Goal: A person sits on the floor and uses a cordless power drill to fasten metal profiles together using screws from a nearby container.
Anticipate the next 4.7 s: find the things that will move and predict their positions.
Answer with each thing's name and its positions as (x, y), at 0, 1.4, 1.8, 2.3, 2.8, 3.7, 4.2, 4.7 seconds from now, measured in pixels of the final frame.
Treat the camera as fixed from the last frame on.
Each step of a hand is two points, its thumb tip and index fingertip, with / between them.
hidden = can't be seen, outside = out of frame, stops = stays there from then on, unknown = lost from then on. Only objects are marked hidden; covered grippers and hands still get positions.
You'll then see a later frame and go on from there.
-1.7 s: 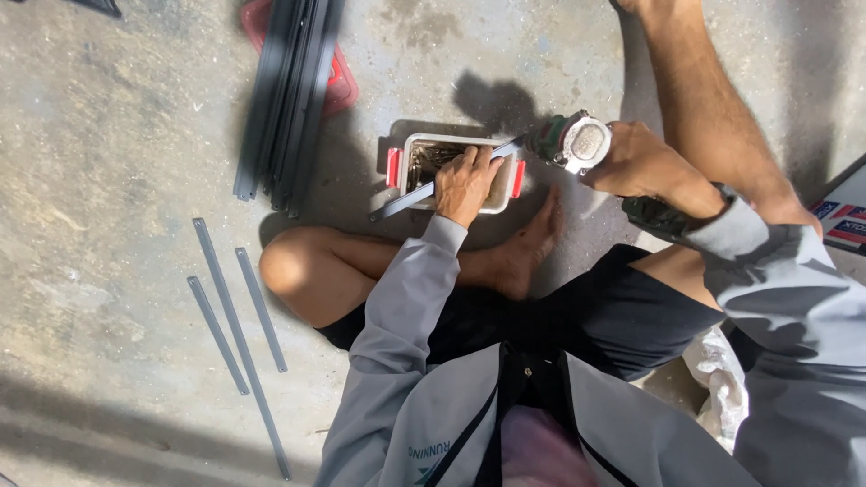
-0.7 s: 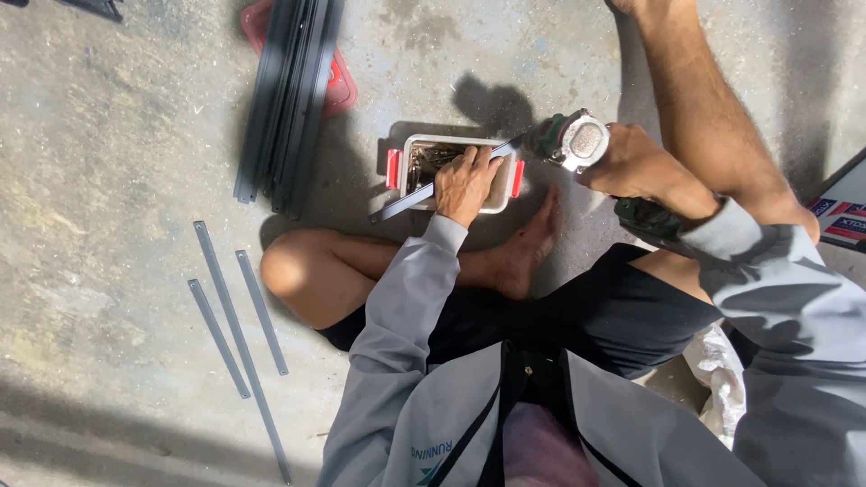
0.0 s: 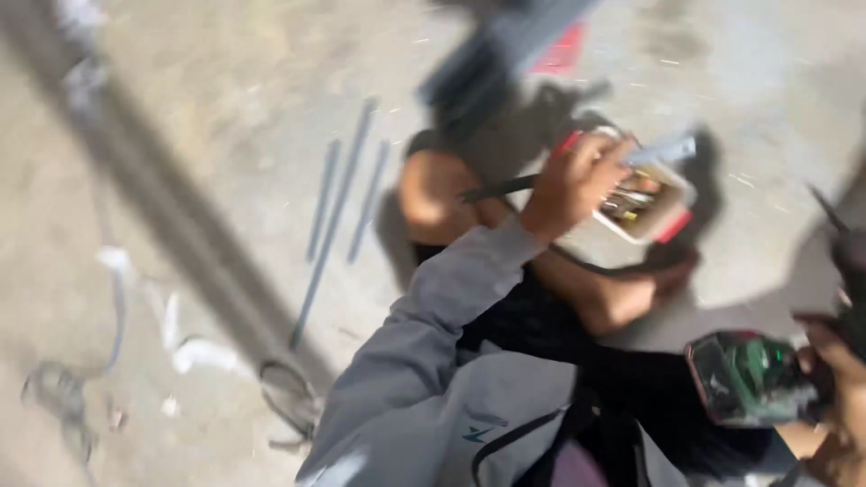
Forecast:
green cordless drill: (819, 338) (711, 329) (697, 322) (719, 325) (770, 307) (774, 273) (774, 262) (770, 256)
short gray metal strip: (582, 172) (307, 200) stops
short gray metal strip: hidden hidden (479, 31) (507, 80) (582, 182) (589, 197) stops
left hand: (620, 172)/(631, 143) (485, 33)/(486, 26) (490, 38)/(487, 14) (546, 91)/(570, 53) (637, 204)/(637, 175) (657, 206)/(650, 185) stops
right hand: (817, 336)/(839, 292) (683, 324)/(696, 311) (671, 321)/(684, 303) (679, 320)/(689, 323) (730, 304)/(766, 279) (722, 267)/(748, 265) (734, 262)/(762, 262) (741, 261)/(761, 252)

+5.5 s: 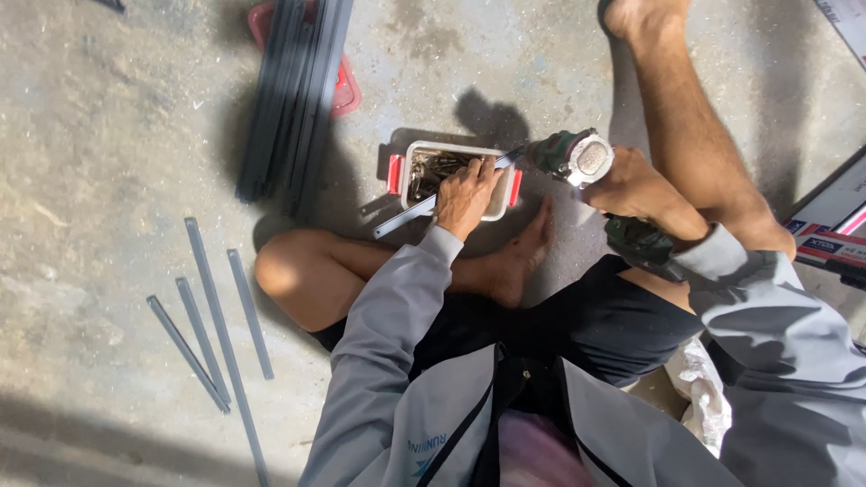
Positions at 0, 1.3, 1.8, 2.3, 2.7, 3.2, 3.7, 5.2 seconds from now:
green cordless drill: (595, 177) (624, 208) (650, 254) (642, 264) (620, 234) (621, 195) (603, 184) (591, 179)
short gray metal strip: (447, 195) (448, 191) (439, 156) (410, 163) (420, 170) (439, 177) (439, 199) (446, 194)
left hand: (503, 170)/(487, 158) (505, 170)/(490, 157) (445, 122)/(446, 125) (367, 197)/(384, 212) (477, 163)/(457, 146) (494, 166)/(472, 149) (502, 173)/(479, 165) (502, 171)/(482, 158)
right hand: (587, 194)/(596, 197) (599, 225)/(608, 202) (619, 243)/(615, 240) (618, 254)/(627, 261) (593, 232)/(601, 220) (586, 210)/(597, 208) (571, 206)/(591, 203) (576, 199)/(584, 181)

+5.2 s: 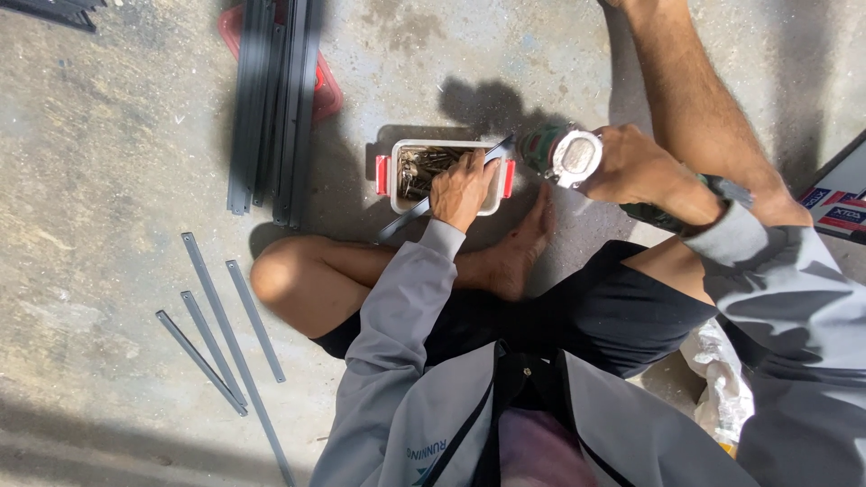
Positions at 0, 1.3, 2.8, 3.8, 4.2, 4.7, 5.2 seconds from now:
green cordless drill: (587, 166) (579, 162) (603, 225) (577, 237) (565, 242) (615, 225) (603, 197)
short gray metal strip: (445, 188) (438, 188) (182, 260) (180, 331) stops
short gray metal strip: hidden hidden hidden (244, 63) (245, 77) (421, 179) (431, 182)
left hand: (498, 162)/(477, 150) (493, 159)/(472, 147) (167, 214)/(152, 208) (252, 78)/(238, 68) (262, 68)/(242, 63) (440, 180)/(446, 164) (482, 160)/(471, 144)
right hand: (572, 188)/(581, 168) (564, 180)/(575, 166) (580, 234)/(586, 203) (555, 244)/(558, 223) (547, 260)/(544, 234) (578, 241)/(587, 228) (562, 215)/(583, 182)

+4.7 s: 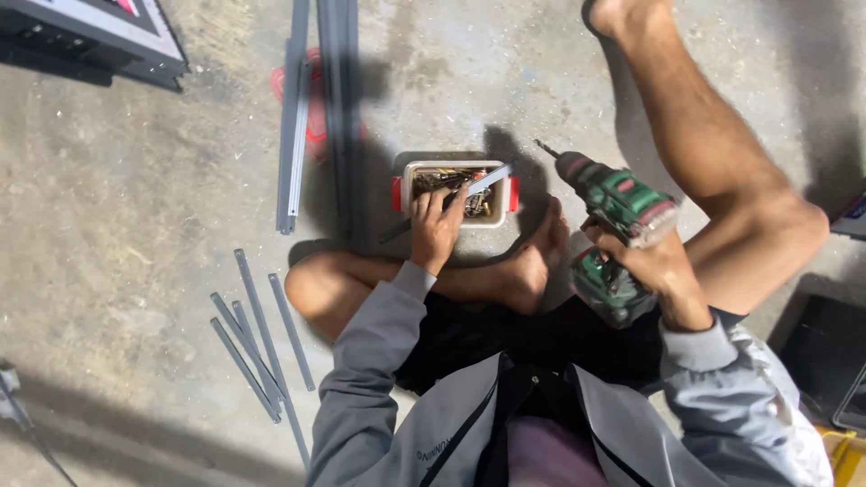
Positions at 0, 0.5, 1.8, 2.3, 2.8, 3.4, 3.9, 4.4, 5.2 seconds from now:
green cordless drill: (620, 226) (608, 203) (587, 173) (582, 171) (575, 172) (592, 171) (680, 227) (662, 247) (611, 193)
short gray metal strip: (447, 203) (458, 207) (462, 208) (461, 209) (459, 208) (459, 208) (437, 176) (455, 199) (461, 209)
left hand: (464, 203)/(467, 188) (502, 185)/(491, 172) (509, 180)/(492, 172) (509, 181)/(492, 171) (509, 179)/(491, 168) (509, 177)/(492, 167) (394, 156)/(407, 149) (402, 234)/(416, 240) (513, 182)/(497, 173)
right hand: (586, 244)/(593, 231) (569, 221)/(591, 192) (567, 196)/(587, 173) (560, 192)/(580, 182) (563, 196)/(580, 179) (576, 194)/(587, 190) (654, 237)/(659, 211) (635, 251)/(640, 240) (574, 217)/(593, 185)

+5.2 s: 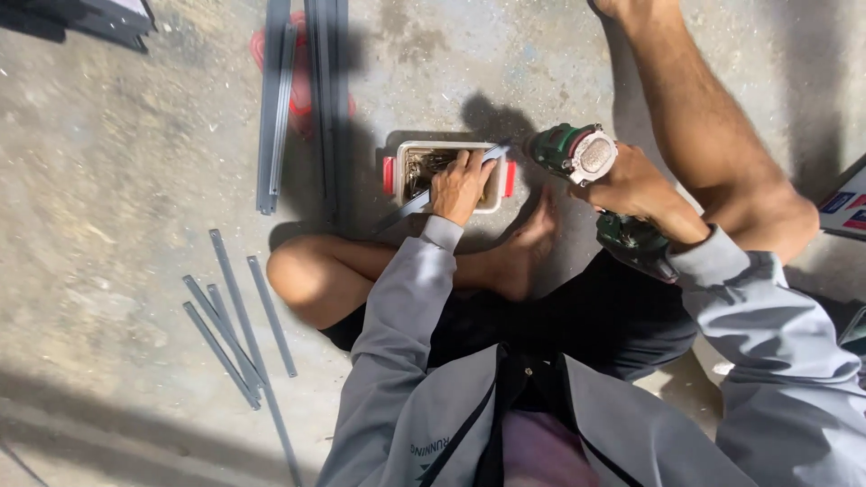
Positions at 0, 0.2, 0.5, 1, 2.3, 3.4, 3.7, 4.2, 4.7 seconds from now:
green cordless drill: (597, 177) (597, 170) (590, 162) (582, 153) (638, 158) (576, 231) (561, 240) (566, 241) (599, 215)
short gray metal strip: (441, 189) (447, 189) (452, 191) (450, 187) (453, 186) (227, 336) (246, 338) stops
short gray metal strip: hidden hidden hidden hidden hidden hidden hidden (259, 168) (421, 191)
left hand: (496, 163)/(480, 152) (503, 161)/(484, 152) (508, 163)/(488, 156) (504, 162)/(485, 153) (499, 157)/(483, 149) (231, 293)/(224, 302) (273, 156)/(265, 145) (272, 135)/(270, 126) (456, 179)/(446, 166)
right hand: (558, 202)/(579, 169) (586, 193)/(573, 161) (567, 183)/(587, 172) (567, 180)/(586, 152) (602, 111)/(591, 70) (559, 238)/(563, 212) (543, 251)/(549, 224) (541, 237)/(547, 248) (559, 229)/(572, 196)

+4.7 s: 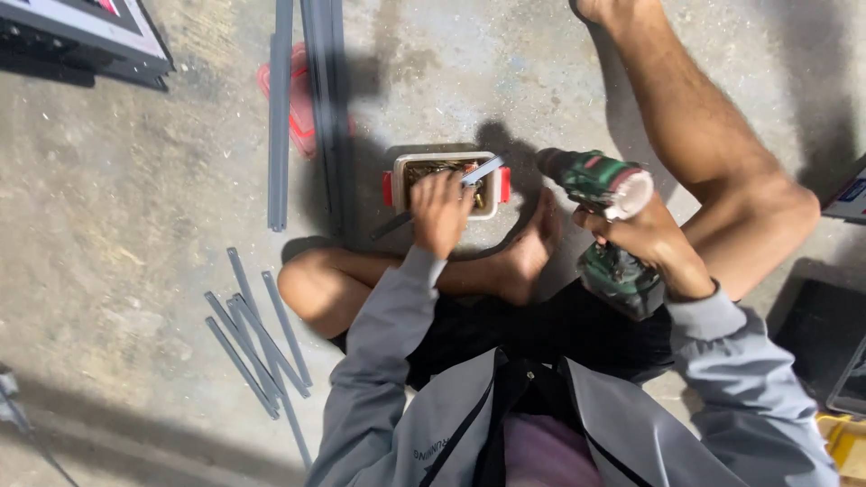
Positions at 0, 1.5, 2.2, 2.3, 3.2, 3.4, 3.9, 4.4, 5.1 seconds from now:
green cordless drill: (609, 214) (572, 168) (566, 156) (560, 158) (639, 219) (646, 220) (603, 185) (590, 176) (580, 171)
short gray metal strip: (437, 198) (456, 200) (458, 198) (457, 198) (428, 183) (439, 179) (441, 196) (452, 202) (452, 202)
left hand: (471, 186)/(461, 173) (505, 173)/(488, 165) (508, 168)/(490, 160) (507, 168)/(490, 159) (371, 214)/(376, 207) (414, 228)/(423, 238) (486, 175)/(474, 168) (508, 174)/(489, 167) (508, 173)/(492, 168)
right hand: (569, 228)/(582, 196) (573, 190)/(573, 159) (543, 180)/(560, 172) (553, 182)/(566, 171) (613, 231)/(617, 216) (622, 232)/(623, 215) (577, 218)/(580, 182) (558, 199)/(580, 180) (573, 195)/(580, 174)

